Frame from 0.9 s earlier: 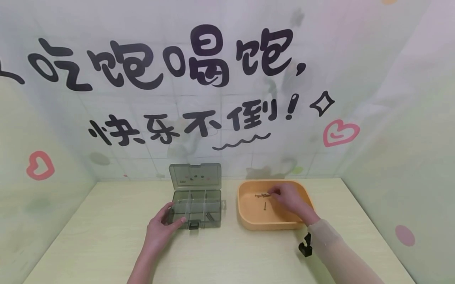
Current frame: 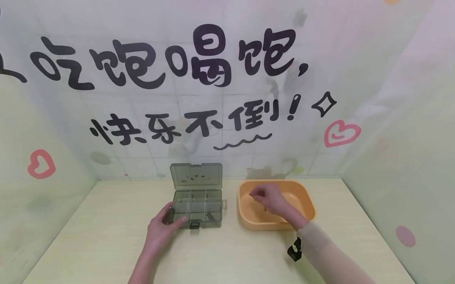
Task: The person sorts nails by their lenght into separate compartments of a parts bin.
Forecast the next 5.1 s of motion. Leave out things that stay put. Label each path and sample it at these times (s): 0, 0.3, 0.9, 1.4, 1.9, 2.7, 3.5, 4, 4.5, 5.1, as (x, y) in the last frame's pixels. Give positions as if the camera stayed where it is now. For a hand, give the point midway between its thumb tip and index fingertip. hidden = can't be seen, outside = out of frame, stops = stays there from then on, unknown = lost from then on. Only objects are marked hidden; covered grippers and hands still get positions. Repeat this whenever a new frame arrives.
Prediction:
dark metal nail: (251, 195) (245, 196) (232, 199) (220, 201) (210, 205) (208, 214) hidden hidden hidden hidden
right hand: (245, 196) (240, 197) (226, 200) (217, 201) (205, 206) (205, 206) (223, 198) (241, 190) (252, 189) (264, 190)

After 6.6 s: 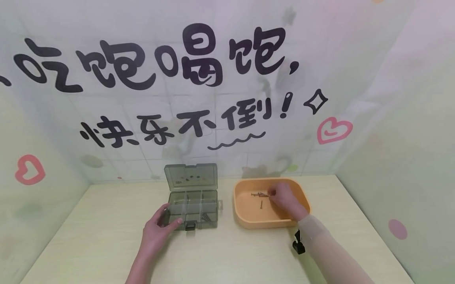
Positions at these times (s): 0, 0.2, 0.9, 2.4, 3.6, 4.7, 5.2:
long metal nail: (264, 196) (264, 198) (263, 197) (250, 191) (212, 202) (207, 206) (207, 210)
right hand: (263, 197) (262, 197) (262, 198) (244, 193) (210, 205) (205, 209) (204, 210)

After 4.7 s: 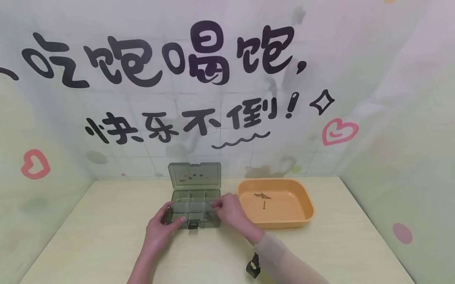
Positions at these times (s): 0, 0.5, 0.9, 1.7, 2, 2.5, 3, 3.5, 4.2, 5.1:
right hand: (208, 208) (208, 209) (208, 207) (224, 199) (238, 197) (252, 198) (257, 201) (258, 204) (257, 206) (255, 202)

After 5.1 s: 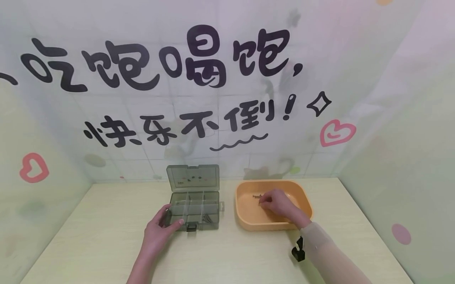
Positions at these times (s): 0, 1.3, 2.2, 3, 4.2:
short dark nail: (260, 204) (238, 197) (213, 201) (191, 208) hidden
right hand: (254, 204) (233, 197) (208, 202) (186, 210) (198, 202)

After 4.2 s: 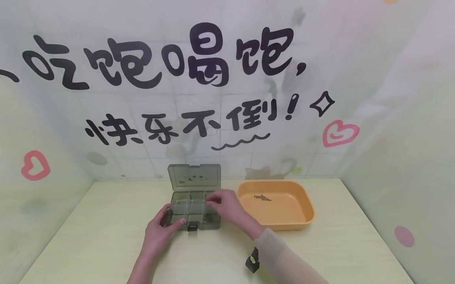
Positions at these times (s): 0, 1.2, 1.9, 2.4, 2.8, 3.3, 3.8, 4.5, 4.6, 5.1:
right hand: (199, 202) (235, 196) (255, 193) (258, 196) (261, 197) (260, 201) (258, 202) (258, 200) (257, 199) (251, 197)

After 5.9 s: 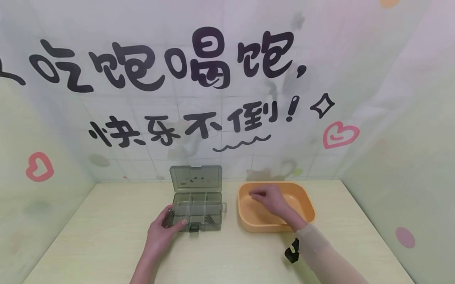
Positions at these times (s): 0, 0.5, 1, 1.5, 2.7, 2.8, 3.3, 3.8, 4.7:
short dark nail: (250, 194) (235, 197) (219, 205) (208, 207) (193, 209) (193, 209) hidden hidden hidden
right hand: (243, 195) (229, 198) (214, 206) (203, 209) (187, 210) (187, 211) (190, 208) (211, 201) (253, 194)

